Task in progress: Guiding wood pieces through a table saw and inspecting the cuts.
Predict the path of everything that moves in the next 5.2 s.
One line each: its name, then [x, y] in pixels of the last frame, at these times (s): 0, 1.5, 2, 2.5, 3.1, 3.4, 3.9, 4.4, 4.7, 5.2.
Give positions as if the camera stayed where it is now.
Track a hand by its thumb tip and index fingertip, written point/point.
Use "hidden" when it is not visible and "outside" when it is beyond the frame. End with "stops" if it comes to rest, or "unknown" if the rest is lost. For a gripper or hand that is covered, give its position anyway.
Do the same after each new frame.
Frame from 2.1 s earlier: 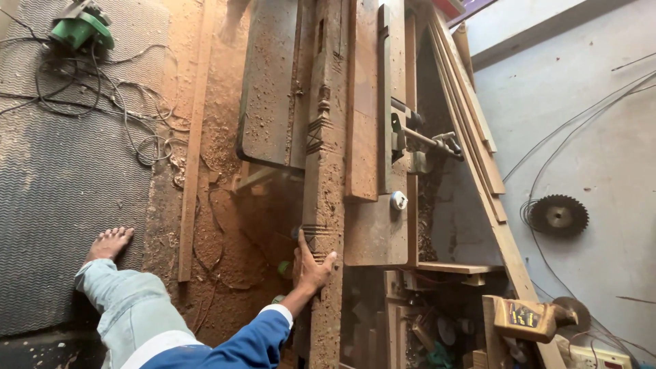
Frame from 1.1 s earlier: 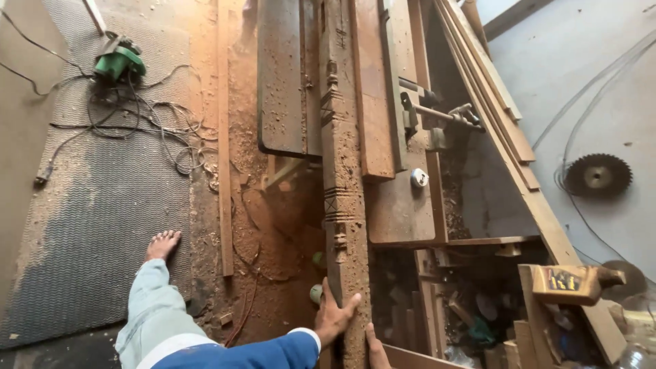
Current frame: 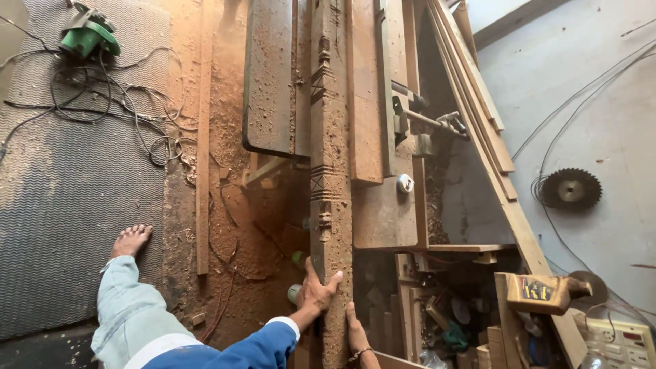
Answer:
left hand: [340, 275]/[307, 254] [337, 250]/[303, 234] [338, 253]/[299, 238] [339, 260]/[304, 237] [340, 248]/[306, 226] [339, 242]/[305, 221] [340, 235]/[307, 214] [332, 255]/[298, 231] [337, 294]/[315, 253] [335, 317]/[321, 262]

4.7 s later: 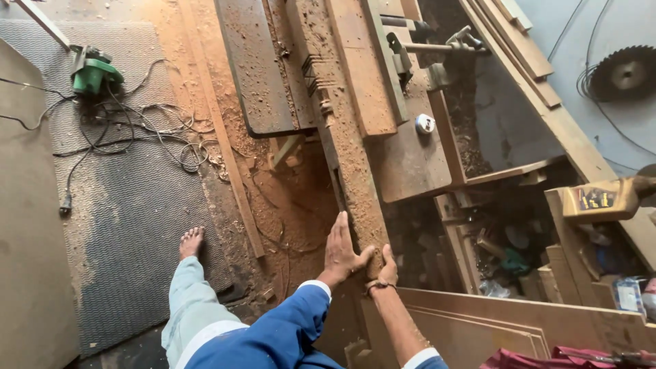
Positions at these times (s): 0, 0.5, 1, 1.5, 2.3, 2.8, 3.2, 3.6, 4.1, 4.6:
long carved wooden post: [339, 121] [341, 114] [341, 109] [339, 106] [326, 75] [325, 62] [329, 56] [326, 51] [326, 49] [319, 39]
left hand: [372, 245]/[341, 211] [375, 267]/[349, 218] [373, 263]/[351, 220] [370, 255]/[347, 217] [359, 241]/[340, 201] [353, 222]/[336, 184] [353, 212]/[336, 175] [351, 206]/[334, 168] [349, 198]/[332, 160] [348, 191]/[330, 154]
right hand: [388, 245]/[376, 247] [387, 232]/[372, 231] [386, 223]/[371, 224] [385, 219]/[373, 222] [381, 221]/[365, 235] [374, 210]/[368, 223] [378, 203]/[376, 221] [372, 193]/[366, 210] [378, 201]/[382, 208] [362, 188]/[364, 170]

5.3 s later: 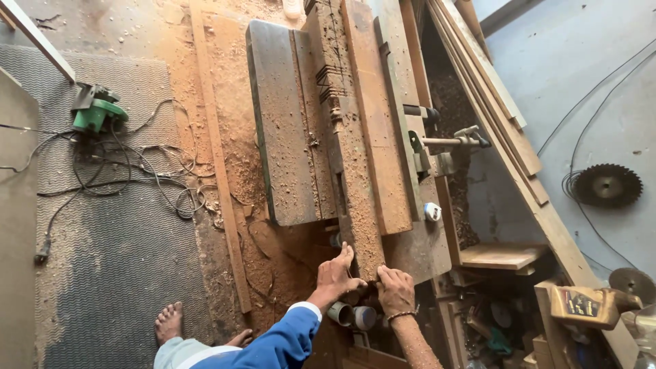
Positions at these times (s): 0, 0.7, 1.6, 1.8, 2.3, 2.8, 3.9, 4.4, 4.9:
long carved wooden post: [346, 128] [348, 125] [347, 124] [346, 123] [347, 121] [349, 130] [347, 124] [346, 119] [346, 113]
left hand: [364, 287]/[348, 245] [365, 283]/[348, 240] [363, 275]/[346, 233] [362, 275]/[345, 232] [363, 273]/[346, 230] [362, 270]/[346, 229] [361, 257]/[345, 217] [359, 253]/[343, 211] [359, 247]/[342, 207]
right hand: [378, 283]/[380, 267] [378, 279]/[379, 263] [377, 272]/[376, 258] [376, 271]/[375, 257] [377, 267]/[376, 255] [376, 266]/[375, 254] [375, 253]/[373, 241] [375, 244]/[372, 236] [370, 240]/[369, 235]

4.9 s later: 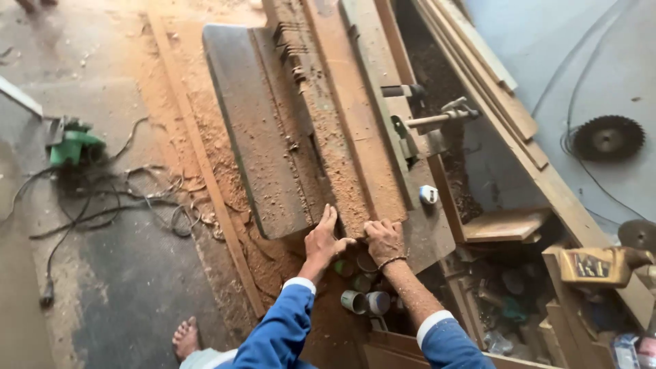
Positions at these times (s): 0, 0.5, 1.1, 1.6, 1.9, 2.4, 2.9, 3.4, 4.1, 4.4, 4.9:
long carved wooden post: [322, 107] [323, 111] [331, 122] [321, 107] [314, 102] [311, 96] [306, 73] [305, 59] [300, 56] [301, 53] [301, 43]
left hand: [356, 244]/[333, 205] [355, 237]/[341, 227] [355, 240]/[339, 224] [347, 235]/[337, 222] [344, 229]/[334, 217] [337, 211]/[328, 197] [326, 181]/[315, 165] [322, 166]/[311, 150] [319, 156]/[307, 141] [319, 152]/[306, 137] [315, 140]/[301, 125]
right hand: [367, 234]/[365, 229] [367, 233]/[365, 230] [369, 237]/[364, 228] [368, 226]/[363, 221] [366, 222]/[361, 217] [369, 209]/[392, 186] [368, 209]/[409, 167] stops

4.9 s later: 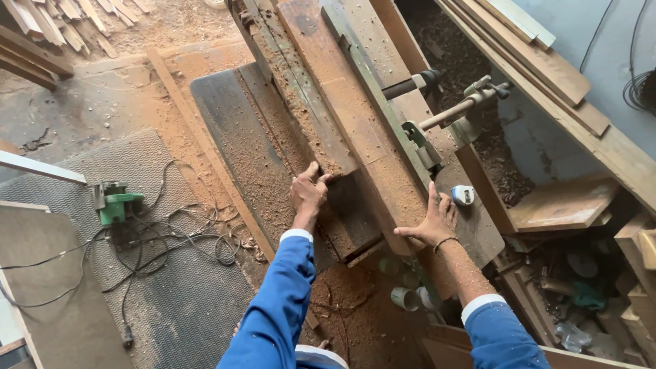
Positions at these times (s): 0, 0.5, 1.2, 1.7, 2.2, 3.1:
long carved wooden post: [295, 87] [294, 80] [288, 76] [285, 69] [274, 27] [307, 124]
left hand: [330, 175]/[315, 161] [324, 162]/[309, 148] [320, 155]/[305, 141] [312, 145]/[300, 134] [276, 98]/[276, 96] [164, 365]/[161, 367]
right hand: [397, 235]/[434, 182] [397, 234]/[434, 181] [396, 233]/[433, 179] [396, 232]/[432, 179] [398, 227]/[437, 174] [393, 231]/[398, 227]

